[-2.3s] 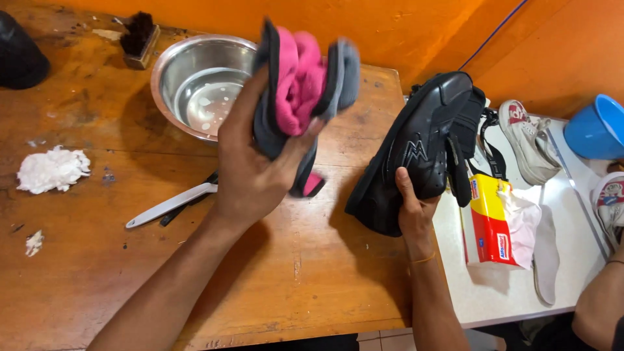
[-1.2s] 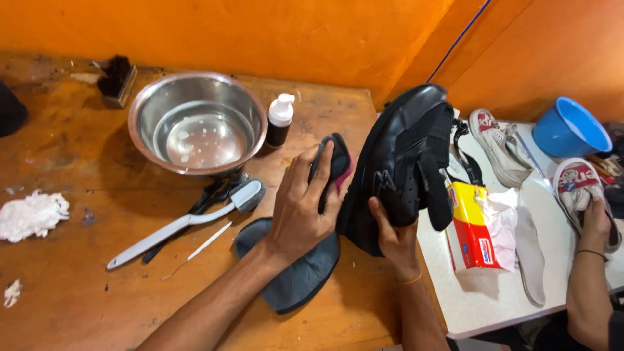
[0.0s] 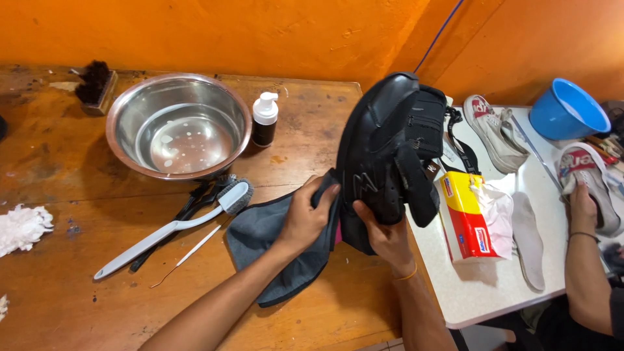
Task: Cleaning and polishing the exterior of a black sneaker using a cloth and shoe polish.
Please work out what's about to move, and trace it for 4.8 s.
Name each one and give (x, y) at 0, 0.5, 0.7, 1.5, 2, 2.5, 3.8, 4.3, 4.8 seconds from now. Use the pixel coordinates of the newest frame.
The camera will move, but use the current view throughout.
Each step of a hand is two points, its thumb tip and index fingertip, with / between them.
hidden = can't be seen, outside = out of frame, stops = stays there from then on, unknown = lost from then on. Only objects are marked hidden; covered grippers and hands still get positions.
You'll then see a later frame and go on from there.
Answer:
black sneaker: (380, 161) (383, 157) (383, 156) (386, 158) (386, 157) (385, 159) (379, 159) (357, 148) (341, 131)
grey and pink cloth: (281, 242) (291, 233) (282, 238) (282, 246) (287, 239) (275, 247) (270, 251) stops
left hand: (340, 185)/(345, 180) (331, 133)/(324, 123) (345, 161)/(336, 159) (343, 192)/(339, 184) (340, 168)/(338, 160) (323, 252)/(325, 244) (345, 148)/(342, 124) (351, 160)/(342, 137) (354, 163)/(329, 116)
right hand: (360, 205)/(360, 182) (361, 199)/(367, 175) (361, 199)/(365, 176) (362, 193)/(368, 167) (362, 194)/(364, 171) (371, 190)/(373, 168) (363, 207)/(363, 187) (391, 189)/(400, 187) (407, 173)/(382, 150)

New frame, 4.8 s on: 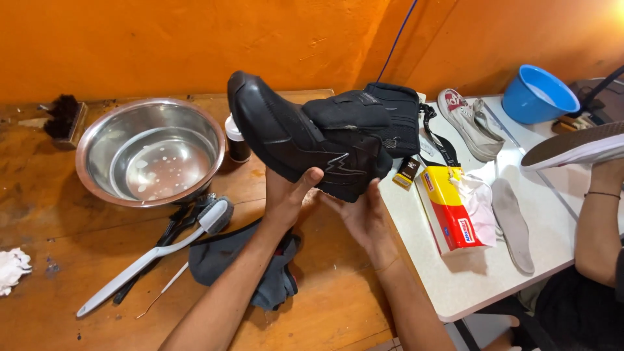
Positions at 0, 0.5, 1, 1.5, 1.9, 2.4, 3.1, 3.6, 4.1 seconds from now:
black sneaker: (310, 139) (341, 151) (350, 152) (357, 154) (377, 159) (392, 161) (387, 159) (375, 162) (377, 164)
left hand: (324, 170)/(296, 126) (322, 186)/(314, 154) (318, 195)/(326, 160) (337, 212)/(339, 176) (335, 213)/(327, 180) (326, 191)/(325, 175) (325, 197)/(323, 196) (297, 172)/(295, 178) (319, 218)/(310, 195)
right hand: (378, 174)/(354, 153) (406, 167)/(392, 153) (412, 170)/(390, 158) (396, 175)/(371, 160) (403, 173)/(393, 150) (411, 176)/(397, 165) (398, 180)/(384, 172) (393, 174)/(377, 165) (398, 171)/(372, 161)

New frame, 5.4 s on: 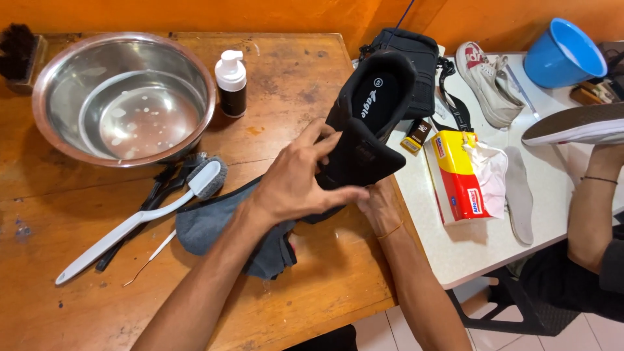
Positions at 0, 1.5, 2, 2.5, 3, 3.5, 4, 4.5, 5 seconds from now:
black sneaker: (363, 132) (346, 143) (343, 144) (347, 143) (345, 141) (344, 140) (345, 137) (340, 144) (335, 148)
left hand: (364, 197)/(350, 138) (352, 157)/(333, 112) (344, 157)/(344, 147) (340, 187)/(338, 191) (344, 191)/(333, 190) (337, 188)/(336, 185) (334, 193)/(332, 187) (322, 166)/(313, 161) (281, 157)/(275, 143)
right hand: (370, 156)/(357, 143) (354, 166)/(379, 117) (348, 160)/(376, 123) (356, 146)/(374, 125) (350, 151)/(377, 128) (349, 151)/(378, 128) (346, 151)/(379, 126) (346, 152)/(379, 126) (353, 152)/(380, 128)

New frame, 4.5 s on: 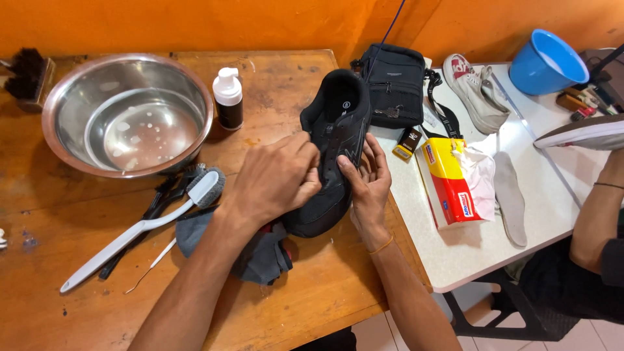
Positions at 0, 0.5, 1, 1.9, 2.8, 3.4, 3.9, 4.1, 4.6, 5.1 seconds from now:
left hand: (313, 171)/(305, 167) (275, 164)/(269, 151) (311, 168)/(298, 176) (289, 187)/(291, 185) (288, 187)/(291, 186) (287, 189)/(288, 188) (284, 189)/(282, 162) (285, 189)/(289, 174) (286, 189)/(290, 186) (285, 191)/(288, 188)
right hand: (337, 158)/(368, 133) (344, 158)/(369, 136) (355, 152)/(368, 134) (360, 152)/(365, 137) (327, 164)/(333, 159) (334, 148)/(335, 143) (350, 144)/(346, 142) (352, 145)/(347, 140) (354, 138)/(346, 137) (355, 140)/(347, 139)

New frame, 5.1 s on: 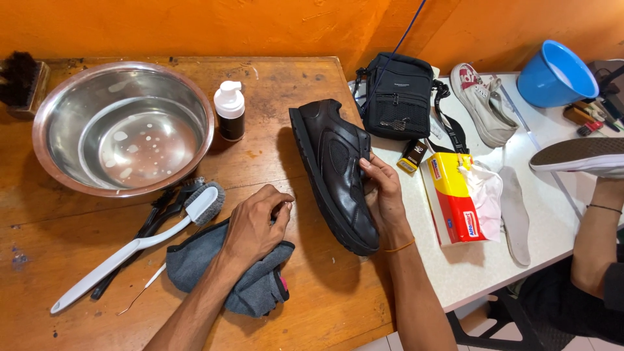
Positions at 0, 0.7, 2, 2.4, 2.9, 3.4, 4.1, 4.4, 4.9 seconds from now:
left hand: (288, 206)/(291, 203) (287, 206)/(291, 204) (287, 206)/(292, 204) (286, 206)/(292, 203) (287, 206)/(292, 205) (340, 244)/(285, 159) (230, 178)/(253, 169) (223, 166)/(275, 164) (239, 169)/(262, 158)
right hand: (363, 157)/(353, 155) (357, 160)/(351, 156) (362, 158)/(351, 151) (360, 159)/(356, 149) (371, 152)/(366, 158) (359, 169)/(366, 149) (463, 179)/(407, 133) (451, 178)/(400, 129) (448, 165)/(383, 125)

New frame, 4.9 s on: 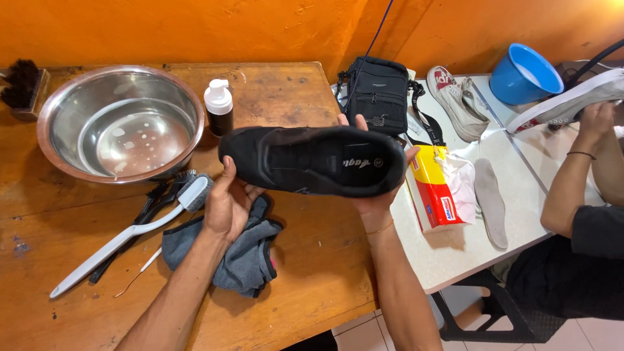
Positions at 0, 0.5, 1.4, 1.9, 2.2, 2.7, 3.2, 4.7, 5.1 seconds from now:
black sneaker: (312, 161) (317, 155) (334, 196) (332, 177) (332, 173) (318, 166) (308, 162) (307, 171) (316, 173)
grey and pink cloth: (229, 250) (229, 250) (229, 250) (229, 250) (229, 250) (229, 250) (229, 250) outside outside
left hand: (229, 159)/(250, 150) (235, 155)/(261, 158) (260, 170)/(274, 158) (272, 182)/(280, 160) (281, 189)/(284, 163) (288, 197)/(276, 144) (288, 195)/(253, 145) (66, 210)/(44, 171) (236, 134)/(199, 68)
right hand: (417, 147)/(360, 115) (408, 151)/(358, 130) (357, 238)/(376, 208) (350, 212)/(353, 197) (364, 202)/(362, 187) (320, 205)/(345, 181) (316, 208)/(349, 182) (316, 217)/(345, 183) (321, 217)/(354, 187)

